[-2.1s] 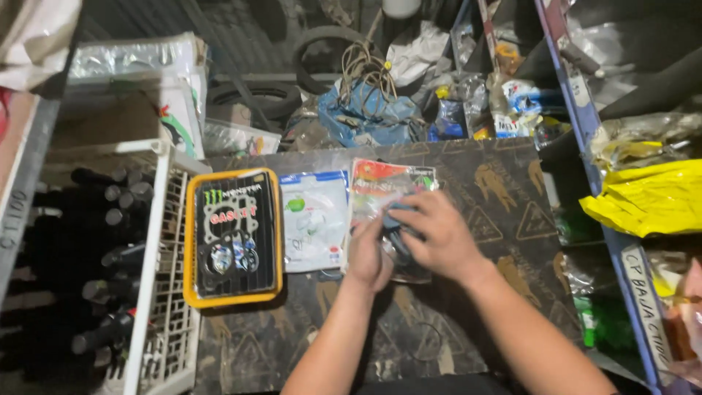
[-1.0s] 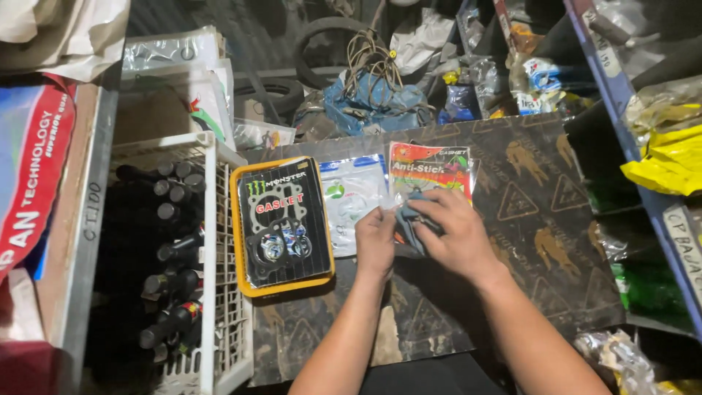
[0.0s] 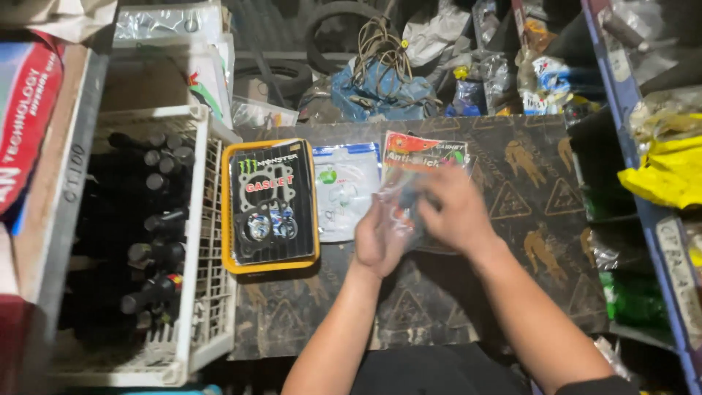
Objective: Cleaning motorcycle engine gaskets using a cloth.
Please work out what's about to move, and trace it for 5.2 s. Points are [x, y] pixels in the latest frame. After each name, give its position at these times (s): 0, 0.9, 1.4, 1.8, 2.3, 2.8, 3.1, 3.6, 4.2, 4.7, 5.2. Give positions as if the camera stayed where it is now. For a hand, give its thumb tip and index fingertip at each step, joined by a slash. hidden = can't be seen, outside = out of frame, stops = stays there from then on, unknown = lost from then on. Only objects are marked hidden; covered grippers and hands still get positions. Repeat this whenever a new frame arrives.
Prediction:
blue-grey cloth: [415, 200] [431, 202] [432, 200] [398, 212] [417, 188] [389, 219] [389, 202] [401, 187] [398, 200] [382, 217] [387, 192]
small clear bag of orange and white O-rings: [399, 217] [411, 205] [400, 206] [390, 201] [395, 202] [390, 194] [389, 200] [385, 200] [383, 200] [388, 186] [384, 189]
left hand: [369, 183]/[396, 180] [386, 186]/[413, 177] [379, 187]/[381, 175] [373, 179]/[397, 168] [359, 168]/[413, 159] [352, 160]/[399, 151] [366, 177]/[401, 164] [357, 167]/[401, 161] [344, 169]/[389, 156] [352, 167]/[388, 148] [361, 184]/[390, 175]
right hand: [420, 199]/[414, 187] [430, 196]/[428, 182] [426, 206]/[425, 186] [400, 208]/[396, 193] [411, 190]/[419, 170] [388, 234]/[382, 202] [387, 212]/[386, 195] [414, 197]/[406, 179] [404, 203]/[397, 192] [385, 216]/[378, 207] [390, 196]/[384, 189]

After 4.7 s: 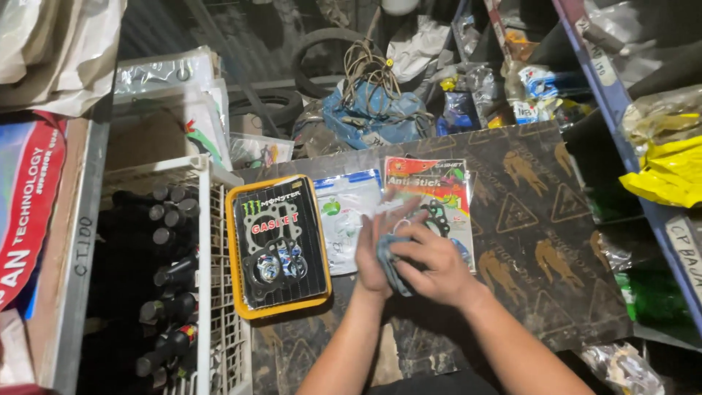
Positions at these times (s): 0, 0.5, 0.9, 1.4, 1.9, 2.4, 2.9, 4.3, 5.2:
blue-grey cloth: [393, 261] [397, 236] [395, 253] [400, 234] [399, 240] [401, 212] [407, 212] [388, 251] [438, 218]
small clear bag of orange and white O-rings: [397, 228] [391, 229] [390, 233] [396, 229] [393, 226] [395, 232] [395, 232] [390, 223] [411, 233]
left hand: [360, 211]/[395, 190] [369, 224]/[397, 215] [357, 216]/[390, 209] [373, 213]/[401, 203] [358, 211]/[394, 196] [382, 212]/[399, 198] [368, 216]/[394, 204] [353, 208]/[387, 198] [398, 219]/[390, 204]
right hand: [396, 260]/[388, 252] [399, 240]/[394, 233] [405, 253]/[395, 244] [394, 250]/[392, 223] [413, 255]/[404, 233] [410, 230]/[403, 213] [417, 226]/[410, 207] [392, 266]/[387, 253] [438, 212]/[432, 205]

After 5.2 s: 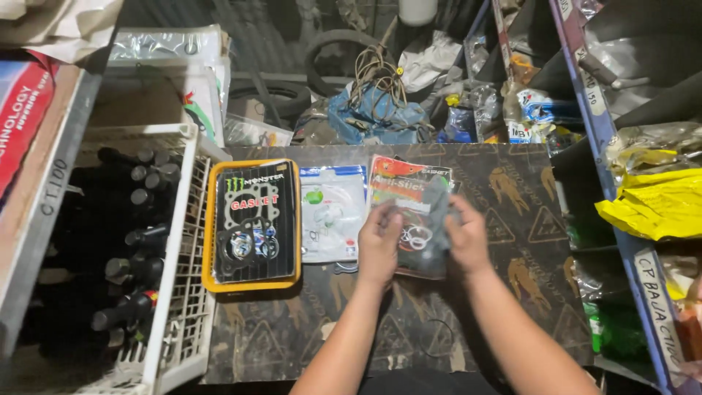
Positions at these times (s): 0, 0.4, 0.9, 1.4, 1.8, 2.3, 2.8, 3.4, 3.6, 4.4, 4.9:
blue-grey cloth: [441, 219] [374, 246] [439, 228] [413, 241] [314, 233] [333, 219] [453, 235] [424, 238] [420, 238] [438, 218] [397, 205]
small clear bag of orange and white O-rings: [412, 234] [377, 227] [402, 240] [384, 234] [278, 235] [241, 216] stops
black engine gasket: [414, 221] [414, 221] [414, 221] [414, 221] [414, 221] [414, 221] [414, 221] [397, 232] [397, 239] [406, 223] [390, 234]
left hand: [401, 218]/[394, 203] [333, 204]/[370, 186] [374, 212]/[399, 200] [384, 218]/[366, 202] [259, 224]/[202, 205] [293, 220]/[255, 189] [438, 230]/[414, 194] [386, 238]/[377, 205] [383, 236]/[378, 206] [377, 195]/[410, 202] [375, 204]/[404, 196]
right hand: [442, 214]/[436, 206] [366, 252]/[369, 246] [432, 229]/[449, 227] [409, 238]/[401, 223] [308, 229]/[299, 219] [326, 213]/[328, 205] [446, 226]/[448, 221] [417, 233]/[422, 226] [413, 232]/[418, 224] [431, 219]/[430, 201] [393, 208]/[403, 189]

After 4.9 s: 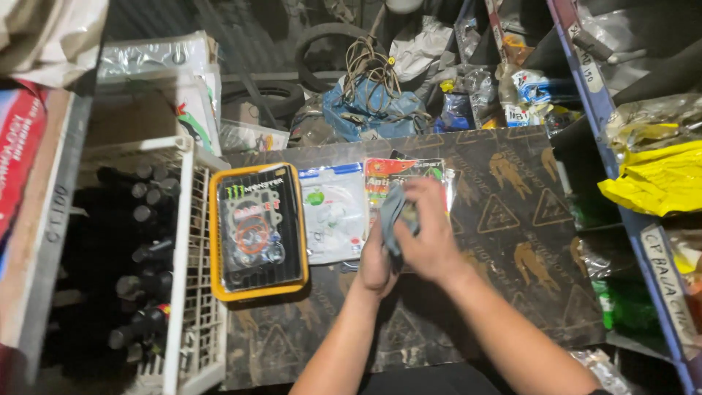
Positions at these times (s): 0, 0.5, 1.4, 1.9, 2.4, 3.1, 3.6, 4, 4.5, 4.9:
blue-grey cloth: [397, 216] [418, 202] [388, 225] [364, 252] [369, 260] [363, 224] [387, 231] [372, 230] [402, 200] [367, 211]
black engine gasket: [392, 239] [388, 229] [390, 228] [370, 227] [358, 220] [365, 233] [378, 231] [375, 227] [384, 226] [383, 230]
left hand: [374, 214]/[403, 203] [356, 205]/[392, 190] [363, 202]/[392, 201] [337, 205]/[369, 190] [316, 189]/[351, 184] [332, 206]/[363, 202] [342, 210]/[376, 192] [341, 211]/[371, 199] [345, 209]/[373, 203] [358, 218]/[382, 211]
right hand: [393, 219]/[401, 200] [418, 205]/[427, 174] [383, 233]/[382, 222] [358, 254]/[356, 245] [368, 263]/[372, 252] [359, 230]/[366, 222] [384, 232]/[394, 228] [363, 240]/[373, 236] [397, 204]/[401, 200] [360, 223]/[359, 225]

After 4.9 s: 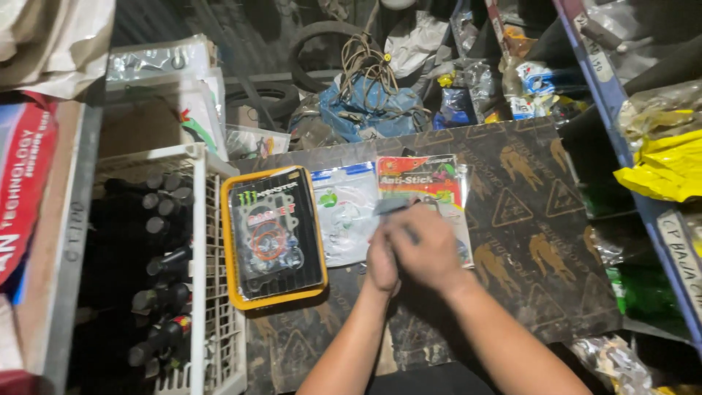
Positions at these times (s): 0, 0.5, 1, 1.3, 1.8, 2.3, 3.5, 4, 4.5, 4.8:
blue-grey cloth: [395, 211] [422, 206] [415, 208] [417, 211] [409, 239] [413, 216] [402, 228] [412, 228] [430, 245] [402, 235]
black engine gasket: [402, 229] [400, 233] [401, 232] [400, 231] [402, 223] [399, 230] [398, 218] [386, 217] [398, 222] [389, 218]
left hand: [379, 218]/[401, 210] [378, 214]/[402, 210] [381, 218]/[400, 217] [383, 213]/[406, 212] [395, 212]/[413, 212] [384, 229]/[405, 207] [392, 207]/[409, 204] [361, 205]/[376, 202] [377, 200]/[373, 184] [388, 209]/[404, 194]
right hand: [388, 222]/[388, 224] [422, 202]/[428, 201] [412, 212]/[417, 209] [414, 214]/[415, 213] [404, 220]/[403, 216] [411, 209]/[410, 203] [396, 238]/[394, 230] [412, 222]/[416, 217] [415, 230]/[419, 217] [389, 242]/[391, 227]

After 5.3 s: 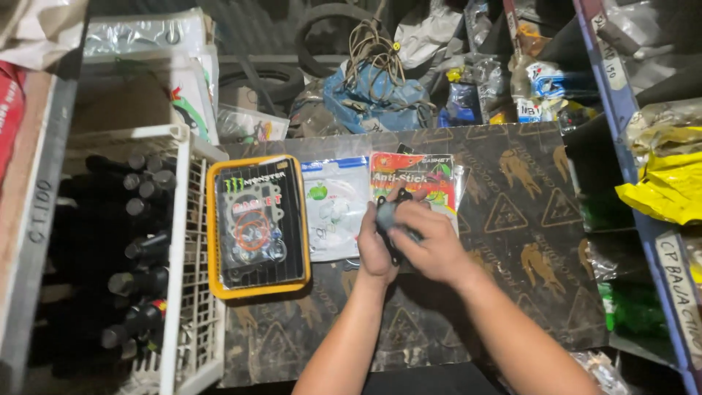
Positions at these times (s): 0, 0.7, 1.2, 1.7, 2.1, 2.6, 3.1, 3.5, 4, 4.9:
blue-grey cloth: [393, 219] [414, 215] [405, 223] [397, 217] [399, 215] [389, 237] [385, 236] [391, 198] [386, 216] [374, 207]
black engine gasket: [393, 225] [400, 224] [407, 215] [385, 214] [387, 219] [386, 211] [370, 213] [384, 217] [393, 207] [364, 221]
left hand: [368, 196]/[404, 189] [373, 197]/[410, 186] [382, 192]/[413, 187] [361, 193]/[391, 184] [362, 195]/[385, 188] [356, 188]/[382, 185] [338, 189]/[373, 174] [356, 198]/[386, 187] [364, 191]/[397, 180] [339, 192]/[373, 187]
right hand: [388, 231]/[387, 223] [402, 219]/[410, 214] [401, 237]/[407, 234] [390, 230]/[396, 223] [388, 222]/[392, 216] [390, 251]/[386, 246] [388, 251]/[385, 244] [394, 208]/[395, 202] [388, 233]/[387, 228] [367, 214]/[374, 210]

